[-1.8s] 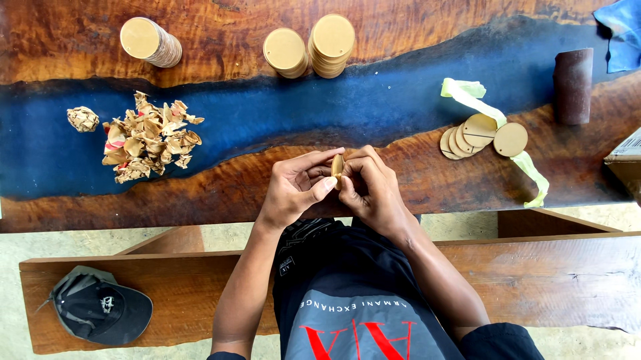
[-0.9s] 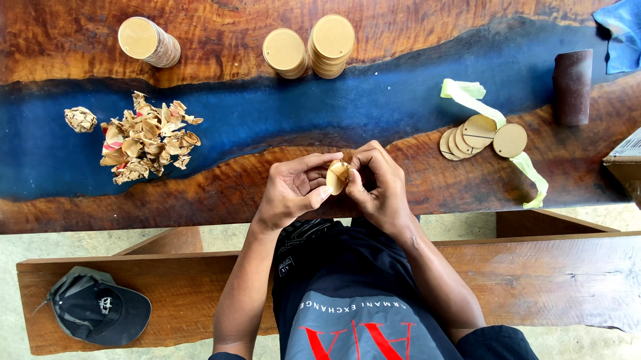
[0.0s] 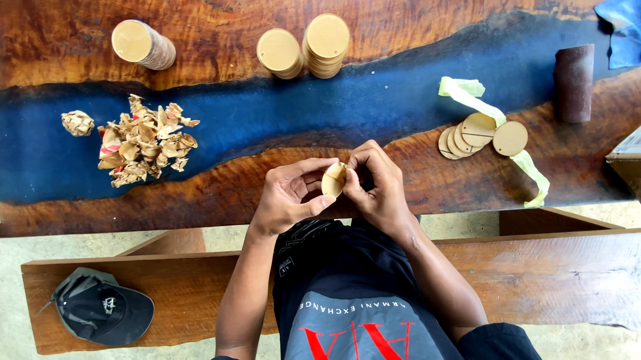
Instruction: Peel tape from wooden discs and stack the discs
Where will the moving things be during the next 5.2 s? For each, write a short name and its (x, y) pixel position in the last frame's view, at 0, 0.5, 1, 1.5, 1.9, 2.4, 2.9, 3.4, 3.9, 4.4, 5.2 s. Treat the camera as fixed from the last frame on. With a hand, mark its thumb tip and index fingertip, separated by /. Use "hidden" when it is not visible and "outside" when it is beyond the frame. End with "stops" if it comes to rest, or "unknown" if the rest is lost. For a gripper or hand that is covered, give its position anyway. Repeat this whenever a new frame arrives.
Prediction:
round wooden disc: (334, 181) (333, 179) (327, 182) (323, 166) (322, 165) (319, 164) (312, 162) (291, 148) (290, 137) (286, 106) (277, 49)
piece of brown paper tape: (340, 169) (345, 160) (391, 135) (379, 153) (385, 141) (393, 124) (326, 119) (161, 127) (178, 118) (193, 110) (193, 110)
left hand: (336, 202)/(335, 161) (337, 201)/(331, 158) (332, 206)/(327, 161) (328, 190)/(317, 144) (326, 187)/(315, 142) (320, 185)/(310, 143) (314, 182)/(303, 141) (294, 183)/(282, 151) (280, 152)/(278, 133) (277, 148)/(286, 137) (240, 152)/(285, 128)
right hand: (346, 169)/(350, 173) (356, 161)/(359, 166) (399, 141)/(396, 151) (379, 147)/(389, 152) (386, 142)/(374, 136) (373, 130)/(369, 134) (288, 132)/(297, 148) (147, 166)/(136, 159) (125, 151)/(136, 159) (160, 152)/(134, 135) (283, 82)/(262, 29)

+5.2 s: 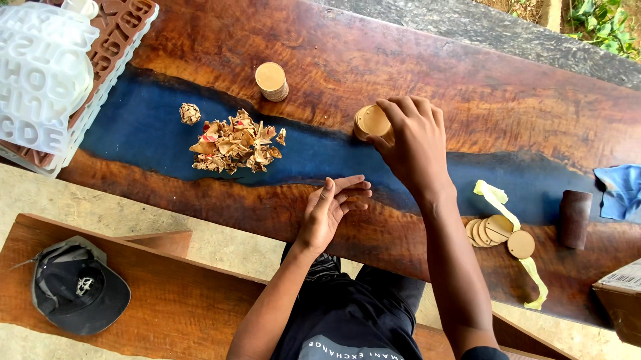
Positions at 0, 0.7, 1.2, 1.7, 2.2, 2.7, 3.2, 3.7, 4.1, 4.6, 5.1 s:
round wooden disc: (499, 228) (499, 228) (499, 228) (498, 233) (492, 237) (408, 208) (384, 208) (379, 203) (391, 204) (390, 207) (390, 209)
left hand: (328, 180)/(362, 175) (341, 184)/(368, 182) (353, 192)/(374, 191) (356, 192)/(376, 190) (361, 193)/(377, 190) (380, 203)/(388, 193) (388, 209)/(392, 202) (380, 203)/(389, 191) (379, 207)/(385, 192) (385, 212)/(390, 202) (384, 209)/(390, 206)
right hand: (375, 143)/(380, 106) (386, 148)/(403, 118) (531, 239)/(536, 223) (490, 232)/(508, 230) (519, 236)/(515, 231) (440, 206)/(430, 206) (397, 211)/(397, 202) (393, 213)/(399, 191) (411, 204)/(413, 188) (401, 206)/(409, 187) (403, 208)/(413, 189)

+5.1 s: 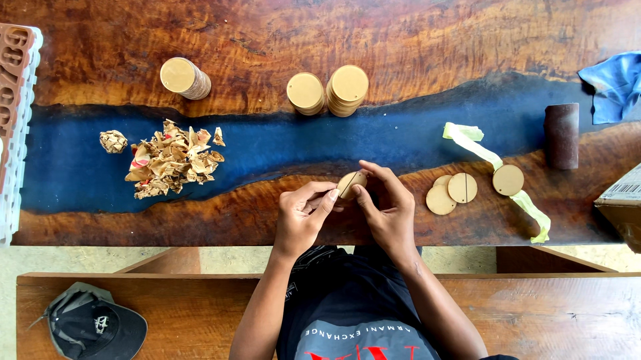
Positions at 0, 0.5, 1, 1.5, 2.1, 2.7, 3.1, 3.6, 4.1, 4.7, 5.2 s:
right hand: (358, 185)/(362, 162) (357, 183)/(358, 164) (357, 183)/(359, 163) (355, 184)/(356, 166) (353, 186)/(354, 169) (351, 189)/(355, 176) (353, 185)/(356, 169) (352, 187)/(355, 170) (351, 190)/(354, 172) (352, 189)/(355, 170) (351, 192)/(355, 175)

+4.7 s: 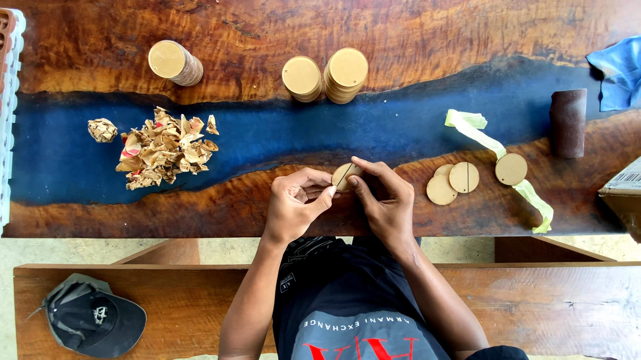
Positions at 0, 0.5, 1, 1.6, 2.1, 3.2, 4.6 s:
left hand: (336, 190)/(336, 179) (335, 191)/(332, 182) (332, 185)/(331, 164) (337, 181)/(343, 182) (338, 188)/(340, 192) (338, 190)/(336, 193) (334, 179)/(344, 186)
right hand: (351, 176)/(353, 156) (350, 180)/(354, 162) (351, 185)/(351, 193) (361, 172)/(358, 158) (356, 179)/(355, 165) (352, 180)/(351, 166) (352, 178)/(350, 154)

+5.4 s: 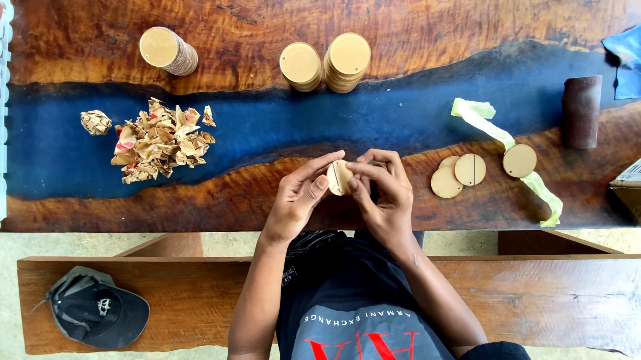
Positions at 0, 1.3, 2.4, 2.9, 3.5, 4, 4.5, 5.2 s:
round wooden disc: (340, 177) (344, 187) (339, 191) (337, 178) (337, 175) (342, 175) (345, 173) (343, 170)
piece of brown paper tape: hidden (352, 182) (368, 171) (369, 167) (380, 168) (357, 169) hidden hidden
left hand: (327, 175)/(342, 152) (339, 186)/(357, 168) (334, 189)/(354, 174) (330, 183)/(344, 157) (334, 183)/(340, 156) (337, 184)/(344, 158) stops
right hand: (351, 175)/(349, 160) (352, 189)/(354, 188) (387, 165)/(386, 169) (388, 168)/(385, 172) (381, 165)/(374, 152) (362, 171)/(364, 170) (356, 175)/(364, 177) (349, 172)/(348, 167)

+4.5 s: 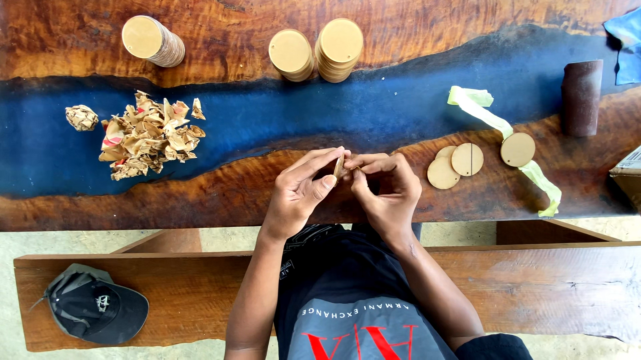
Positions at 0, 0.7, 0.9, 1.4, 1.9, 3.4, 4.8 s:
left hand: (335, 179)/(342, 150) (335, 177)/(341, 149) (330, 174)/(338, 145) (323, 169)/(329, 140) (325, 171)/(329, 143) (327, 172)/(335, 146) (326, 165)/(333, 139)
right hand: (351, 169)/(359, 170) (343, 165)/(342, 161) (351, 160)/(346, 156) (333, 174)/(332, 170) (336, 173)/(333, 173) (346, 163)/(349, 156) (339, 163)/(333, 161)

